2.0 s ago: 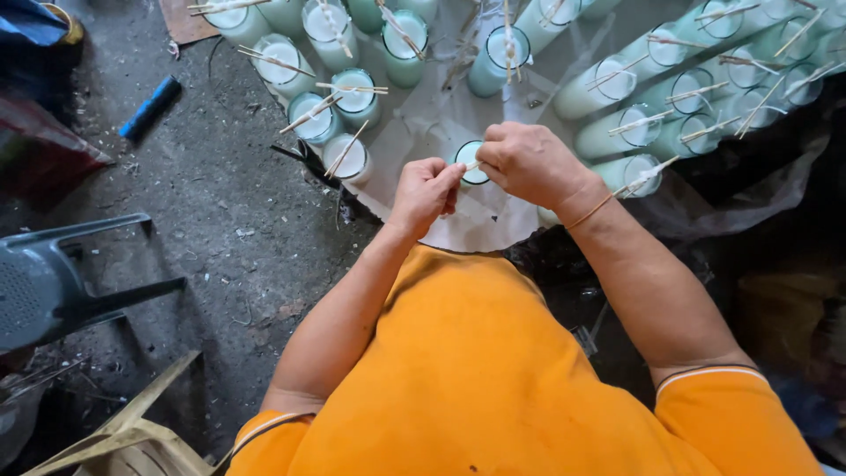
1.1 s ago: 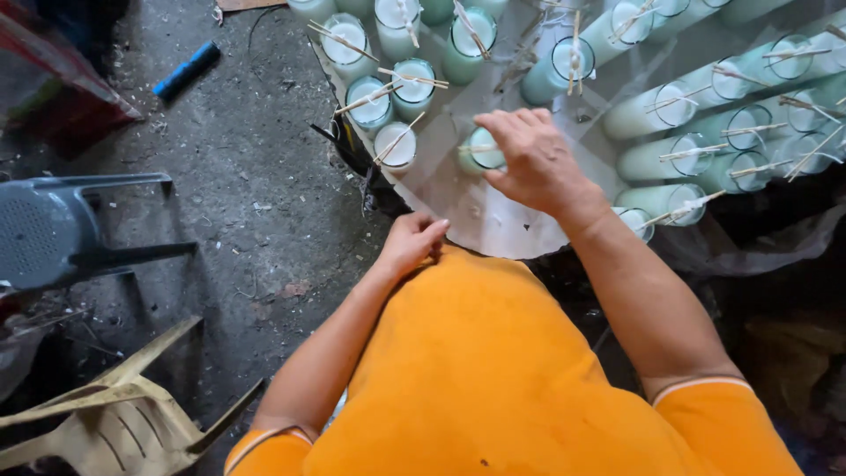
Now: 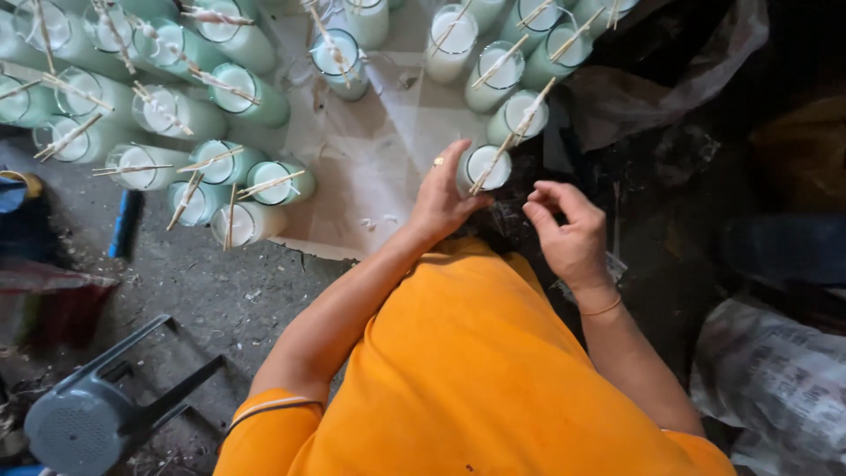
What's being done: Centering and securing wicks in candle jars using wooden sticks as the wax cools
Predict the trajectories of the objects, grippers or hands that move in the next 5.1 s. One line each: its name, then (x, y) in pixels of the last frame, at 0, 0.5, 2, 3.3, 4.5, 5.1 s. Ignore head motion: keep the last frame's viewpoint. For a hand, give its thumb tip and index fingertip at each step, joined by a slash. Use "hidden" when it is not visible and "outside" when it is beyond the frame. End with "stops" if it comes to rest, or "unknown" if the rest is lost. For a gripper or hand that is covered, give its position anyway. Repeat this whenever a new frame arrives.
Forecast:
white candle jar with wick sticks: (485, 168) (441, 178) (344, 180) (279, 132) (294, 132) (294, 132)
white candle jar with wick sticks: (451, 37) (451, 37) (451, 37) (451, 37) (398, 129) (381, 160)
left hand: (490, 201)/(468, 138) (459, 199)/(434, 157) (347, 180)/(353, 196) (357, 228)/(358, 229) (364, 222)/(358, 210) (359, 164)/(369, 185)
right hand: (525, 200)/(533, 184) (527, 201)/(530, 186) (348, 177)/(355, 178) (299, 148)/(248, 114) (409, 152)/(359, 97) (385, 165)/(366, 152)

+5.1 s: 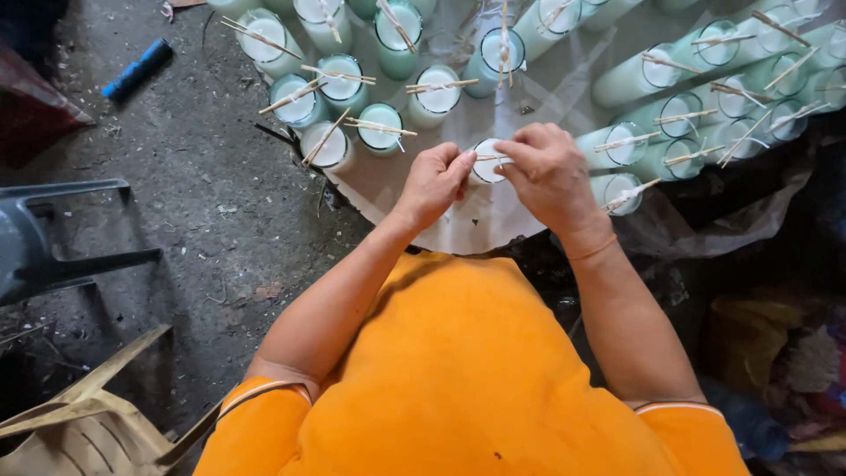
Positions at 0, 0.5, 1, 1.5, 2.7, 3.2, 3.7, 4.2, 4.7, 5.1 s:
white candle jar with wick sticks: (490, 161) (488, 161) (487, 162) (486, 160) (419, 195) (373, 183) stops
pale green candle jar with wick sticks: (616, 194) (616, 194) (616, 194) (616, 194) (603, 197) (477, 165) stops
left hand: (474, 153)/(470, 176) (475, 154)/(472, 176) (475, 156)/(472, 176) (474, 155)/(471, 175) (440, 214)/(410, 172) (406, 200)/(354, 167) (478, 203)/(458, 180) (464, 180)/(459, 182) stops
right hand: (500, 168)/(496, 148) (492, 158)/(497, 157) (506, 169)/(504, 172) (499, 161)/(514, 164) (574, 207)/(632, 186) (456, 190)/(500, 145) (475, 167)/(478, 155) (475, 160)/(478, 163) (480, 151)/(488, 156) (481, 145)/(486, 148)

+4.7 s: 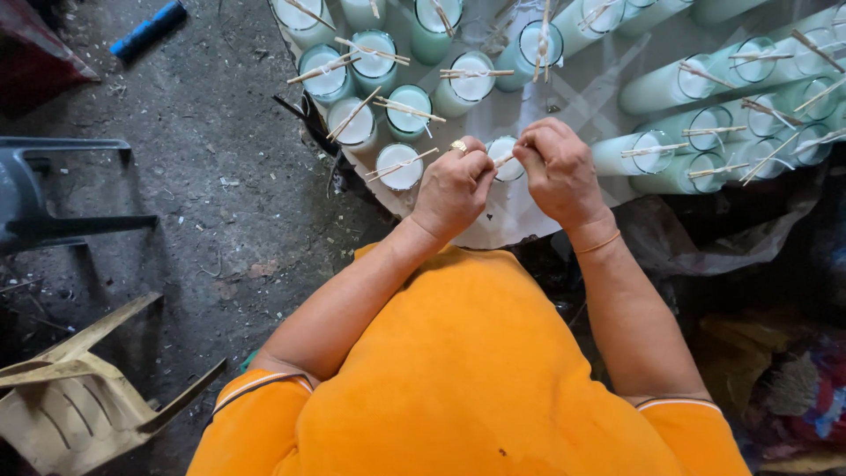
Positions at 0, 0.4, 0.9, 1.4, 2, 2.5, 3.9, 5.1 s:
pale green candle jar with wick sticks: (504, 159) (504, 158) (509, 159) (460, 141) stops
pale green candle jar with wick sticks: (638, 152) (638, 152) (638, 152) (638, 152) (632, 157) (556, 176) (550, 174) (541, 120)
left hand: (493, 169)/(490, 173) (493, 168)/(490, 171) (498, 191)/(494, 167) (485, 234)/(484, 219) (523, 238)/(526, 223) (535, 182)/(508, 200) (533, 166)/(519, 184) (448, 229)/(444, 233)
right hand: (514, 145)/(521, 151) (515, 139)/(521, 142) (512, 188)/(532, 152) (458, 168)/(483, 124) (616, 175)/(625, 174) (548, 201)/(567, 198) (567, 175)/(574, 190) (518, 144)/(553, 85)

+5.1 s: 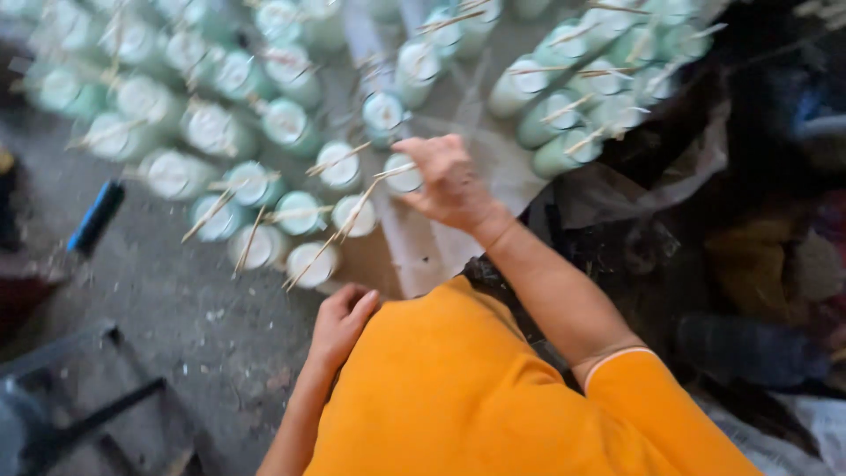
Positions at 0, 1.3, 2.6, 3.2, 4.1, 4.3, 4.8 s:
white candle jar with wick sticks: (521, 82) (437, 221) (434, 231) (435, 229) (415, 234) (397, 245) (400, 244)
left hand: (375, 295)/(376, 299) (402, 254)/(408, 257) (422, 230)/(418, 249) (423, 230)/(420, 250) (412, 293)/(402, 301) (401, 301)/(397, 305) (373, 179)/(386, 177)
right hand: (398, 198)/(392, 144) (433, 244)/(446, 251) (431, 236)/(434, 236) (435, 226)/(444, 229) (416, 255)/(395, 216) (394, 279)/(379, 232) (395, 169)/(406, 169)

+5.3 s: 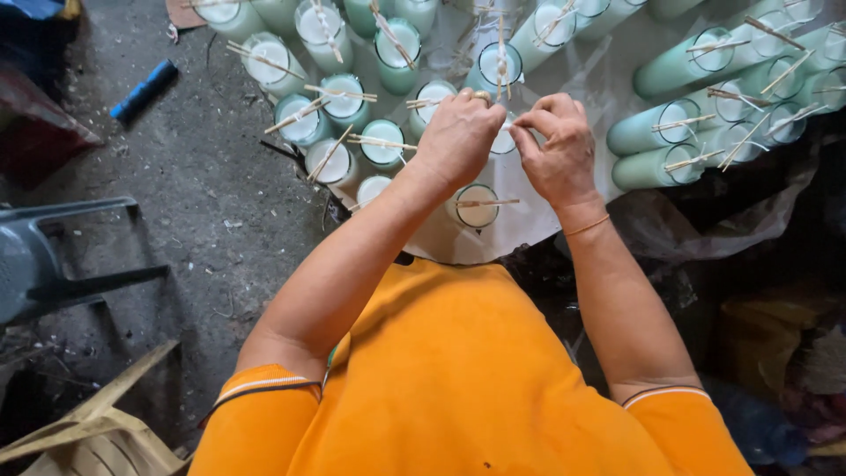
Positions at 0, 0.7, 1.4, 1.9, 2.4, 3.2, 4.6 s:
white candle jar with wick sticks: (476, 205) (476, 205) (479, 198) (453, 221) (428, 223) stops
green candle jar with wick sticks: (665, 167) (665, 167) (679, 160) (596, 185) (514, 206) (511, 209) (529, 205)
left hand: (477, 128)/(490, 130) (501, 133)/(506, 138) (473, 237)/(484, 215) (454, 253)/(454, 260) (433, 255)/(438, 238) (505, 226)/(502, 229) (508, 226)/(505, 226)
right hand: (513, 126)/(515, 126) (518, 121)/(522, 109) (686, 181)/(695, 170) (589, 214)/(603, 210) (511, 228)/(526, 218) (512, 203)/(520, 205) (531, 212)/(532, 200)

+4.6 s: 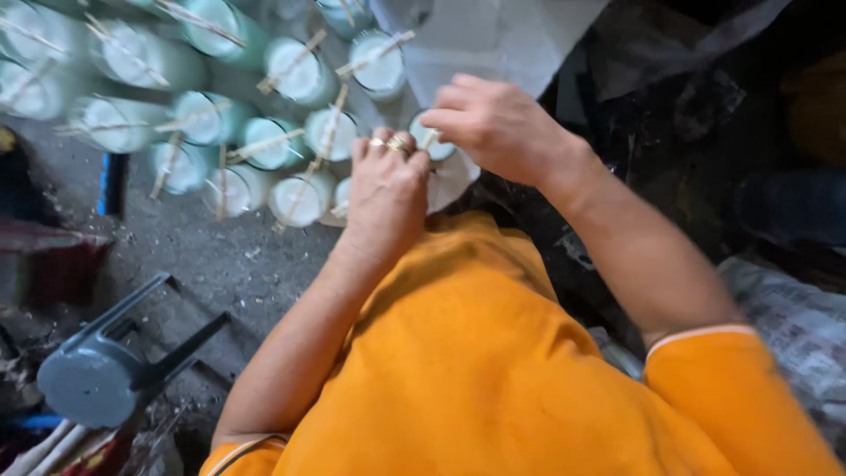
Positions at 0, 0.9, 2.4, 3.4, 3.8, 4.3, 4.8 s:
green candle jar with wick sticks: (432, 135) (410, 139) (415, 150) stops
blue-green candle jar with wick sticks: outside outside (476, 112) (481, 124) (482, 126) (480, 124) (479, 119)
left hand: (420, 169)/(419, 170) (409, 242)/(412, 233) (483, 173)/(484, 168) (473, 142)/(486, 158) (474, 140)/(488, 156) stops
right hand: (439, 140)/(430, 129) (418, 168)/(426, 136) (495, 134)/(499, 127) (503, 131)/(497, 121) (484, 113)/(487, 114) (470, 99)/(481, 100) (509, 171)/(465, 123)

